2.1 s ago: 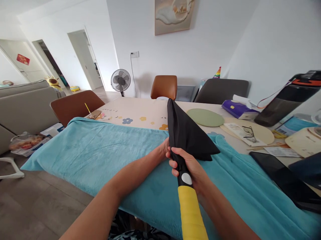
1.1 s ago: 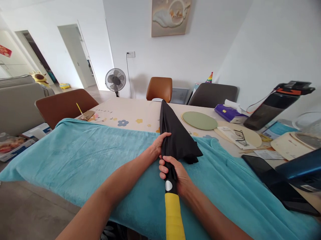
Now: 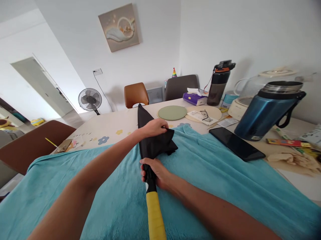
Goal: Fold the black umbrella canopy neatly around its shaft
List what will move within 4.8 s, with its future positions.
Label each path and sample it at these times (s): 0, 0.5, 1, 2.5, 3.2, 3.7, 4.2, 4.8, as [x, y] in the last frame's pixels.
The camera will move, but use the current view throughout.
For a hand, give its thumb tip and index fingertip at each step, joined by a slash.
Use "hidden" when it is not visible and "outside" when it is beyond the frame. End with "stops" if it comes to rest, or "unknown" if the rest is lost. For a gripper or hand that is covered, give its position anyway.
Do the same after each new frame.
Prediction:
black umbrella with yellow handle: [149, 151] [147, 149] [146, 150] [147, 150] [147, 149] [150, 142] [152, 143] [148, 151]
left hand: [164, 130]/[168, 131] [123, 131]/[127, 129] [114, 134]/[114, 134] [133, 151]/[135, 143] [114, 141]/[114, 135] unknown
right hand: [141, 161]/[143, 163] [141, 154]/[143, 162] [141, 157]/[144, 161] [142, 156]/[145, 161] [143, 156]/[148, 160] [147, 150]/[145, 156] [148, 150]/[148, 153] [139, 161]/[143, 166]

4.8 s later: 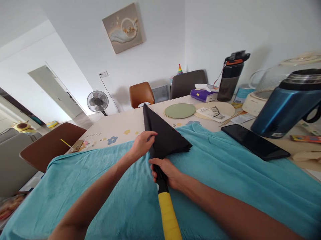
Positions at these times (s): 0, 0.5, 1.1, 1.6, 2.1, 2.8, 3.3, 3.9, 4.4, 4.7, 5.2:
left hand: [153, 137]/[158, 135] [182, 138]/[187, 141] [134, 128]/[137, 127] [130, 148]/[134, 141] [154, 173]/[151, 181] [137, 148]/[133, 148] [134, 150]/[135, 149] [131, 147]/[135, 145] [151, 146]/[155, 144] unknown
right hand: [149, 161]/[153, 166] [152, 161]/[155, 162] [150, 163]/[153, 165] [150, 162]/[155, 164] [151, 161]/[155, 166] [150, 160]/[154, 162] [150, 158]/[155, 161] [151, 161]/[156, 163] [154, 153]/[153, 160] [156, 152]/[154, 159] [152, 158]/[155, 163]

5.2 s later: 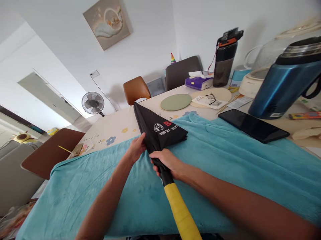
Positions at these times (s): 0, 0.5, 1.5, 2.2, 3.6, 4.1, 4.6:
left hand: [145, 134]/[150, 137] [149, 135]/[153, 137] [140, 128]/[143, 126] [163, 116]/[166, 117] [132, 141]/[136, 140] unknown
right hand: [150, 155]/[153, 159] [145, 156]/[144, 159] [147, 162]/[152, 163] [148, 161]/[153, 161] [148, 157]/[154, 158] [150, 147]/[151, 153] [151, 148]/[154, 151]

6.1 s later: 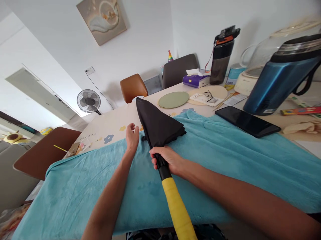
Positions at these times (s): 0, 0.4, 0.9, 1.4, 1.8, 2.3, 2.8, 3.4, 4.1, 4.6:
black umbrella with yellow handle: [155, 141] [155, 144] [154, 143] [155, 144] [155, 143] [153, 142] [154, 142] [156, 139] [158, 134] [153, 142]
left hand: [137, 126]/[136, 124] [164, 123]/[175, 118] [158, 119]/[165, 118] [158, 114]/[161, 107] [138, 116]/[143, 114] [114, 144]/[117, 144] [116, 151]/[122, 148] [152, 145]/[156, 143] unknown
right hand: [150, 152]/[153, 154] [148, 156]/[151, 155] [148, 154]/[152, 154] [148, 154]/[152, 155] [148, 152]/[151, 154] [149, 150]/[155, 151] [151, 151]/[154, 151] [151, 148]/[150, 151] [153, 143]/[153, 145] [148, 151]/[149, 153]

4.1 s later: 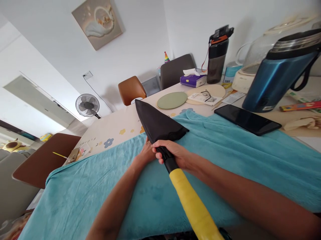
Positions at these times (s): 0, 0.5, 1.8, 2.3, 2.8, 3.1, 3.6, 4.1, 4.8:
black umbrella with yellow handle: [157, 136] [153, 145] [157, 145] [156, 144] [154, 144] [155, 144] [157, 137] [158, 139] [154, 146]
right hand: [154, 146]/[154, 148] [148, 154]/[150, 156] [151, 154]/[154, 155] [149, 153]/[153, 155] [150, 154]/[157, 153] [151, 153]/[155, 154] [153, 145]/[151, 148] [153, 150]/[156, 151] [146, 156]/[147, 160]

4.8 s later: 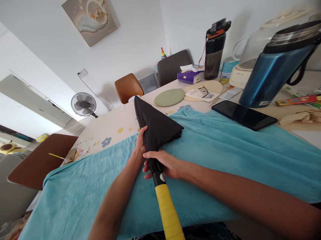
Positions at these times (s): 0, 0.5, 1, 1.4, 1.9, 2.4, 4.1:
black umbrella with yellow handle: [152, 145] [155, 139] [154, 143] [155, 143] [154, 142] [154, 140] [158, 134]
left hand: [147, 127]/[155, 129] [143, 124]/[148, 129] [168, 121]/[177, 119] [167, 117]/[172, 117] [120, 130]/[123, 130] [122, 147]/[125, 147] unknown
right hand: [145, 155]/[146, 159] [150, 151]/[154, 151] [149, 156]/[152, 155] [149, 156]/[152, 154] [148, 153]/[153, 154] [151, 150]/[156, 149] [153, 144]/[154, 144]

